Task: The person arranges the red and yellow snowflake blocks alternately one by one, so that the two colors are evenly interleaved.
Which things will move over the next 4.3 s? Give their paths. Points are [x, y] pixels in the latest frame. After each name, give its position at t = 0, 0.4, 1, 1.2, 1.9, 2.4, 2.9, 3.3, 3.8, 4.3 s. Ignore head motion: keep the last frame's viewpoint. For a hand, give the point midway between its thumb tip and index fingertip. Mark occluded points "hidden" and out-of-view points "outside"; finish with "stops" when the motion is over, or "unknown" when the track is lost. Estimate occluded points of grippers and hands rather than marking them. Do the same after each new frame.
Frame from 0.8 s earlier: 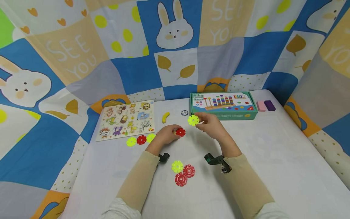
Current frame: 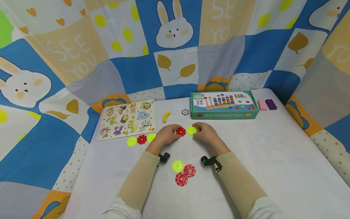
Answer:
red snowflake block: [189, 170] [189, 170] [189, 170] [189, 170] [189, 170] [189, 170] [192, 174] [197, 159] [202, 133] [203, 127]
left hand: [182, 132] [182, 132] [192, 132] stops
right hand: [195, 131] [196, 132] [196, 132] [196, 132] [197, 151] [190, 169] [192, 173] [196, 158] [202, 133] [206, 126]

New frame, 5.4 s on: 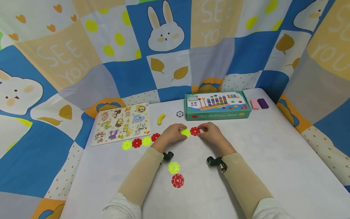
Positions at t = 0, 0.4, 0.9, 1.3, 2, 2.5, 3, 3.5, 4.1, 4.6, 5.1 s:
yellow snowflake block: [174, 168] [174, 168] [174, 168] [174, 168] [174, 168] [173, 170] [177, 169] [175, 166] [184, 169] [189, 154] [202, 129]
left hand: [188, 133] [193, 131] [196, 132] stops
right hand: [199, 132] [199, 132] [199, 132] [198, 146] [175, 172] [176, 172] [176, 173] [173, 169] [182, 172] [188, 156] [203, 129]

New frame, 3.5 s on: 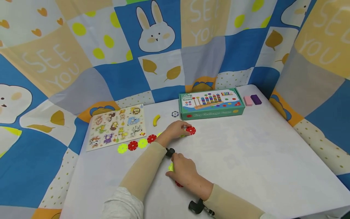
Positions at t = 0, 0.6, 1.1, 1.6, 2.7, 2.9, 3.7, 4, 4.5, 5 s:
yellow snowflake block: [172, 167] [181, 169] [185, 154] [197, 128] [202, 127] stops
left hand: [192, 130] [192, 130] [192, 131] [192, 130] [192, 131] [192, 131] [200, 130] stops
right hand: [170, 170] [179, 172] [183, 155] [198, 128] [203, 128] [203, 128] [203, 129] [203, 129] [203, 147] [192, 176]

